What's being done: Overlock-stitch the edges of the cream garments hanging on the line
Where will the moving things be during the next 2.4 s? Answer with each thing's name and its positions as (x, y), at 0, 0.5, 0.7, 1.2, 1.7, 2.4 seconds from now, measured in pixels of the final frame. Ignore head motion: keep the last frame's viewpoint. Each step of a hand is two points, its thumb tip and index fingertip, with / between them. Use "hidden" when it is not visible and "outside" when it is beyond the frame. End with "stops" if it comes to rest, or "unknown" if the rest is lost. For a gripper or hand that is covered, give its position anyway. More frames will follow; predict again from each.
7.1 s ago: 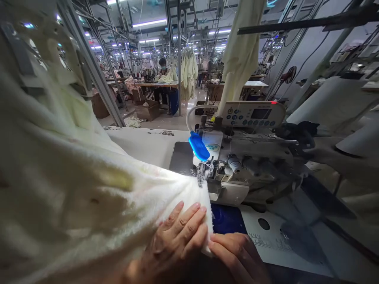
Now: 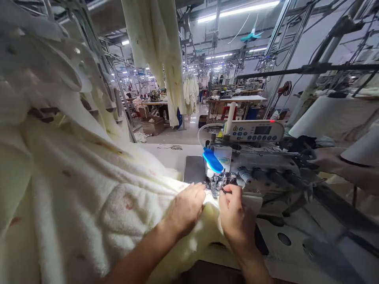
cream fleece garment: (107, 209) (116, 202) (123, 199) (133, 196) (132, 205) (130, 214)
left hand: (203, 205)/(208, 198) (210, 194)/(203, 197) (208, 195)/(202, 198) (207, 190)/(204, 191) (208, 240)/(220, 235) (218, 270)/(227, 266)
right hand: (224, 197)/(225, 192) (219, 214)/(218, 220) (218, 213)/(222, 214) (221, 213)/(218, 199) (210, 237)/(212, 227) (235, 267)/(226, 256)

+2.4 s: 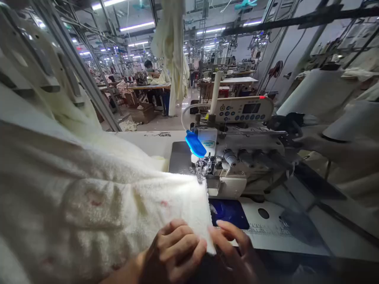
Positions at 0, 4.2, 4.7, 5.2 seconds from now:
cream fleece garment: (101, 209) (126, 175) stops

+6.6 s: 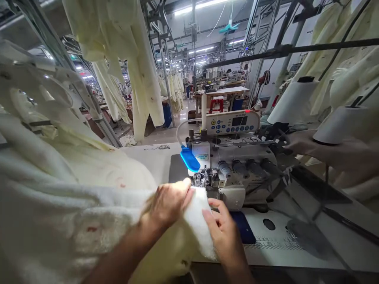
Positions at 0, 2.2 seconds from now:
cream fleece garment: (89, 225) (105, 228)
left hand: (190, 190)/(185, 195) (193, 233)/(202, 218)
right hand: (204, 210)/(204, 210) (218, 243)/(213, 239)

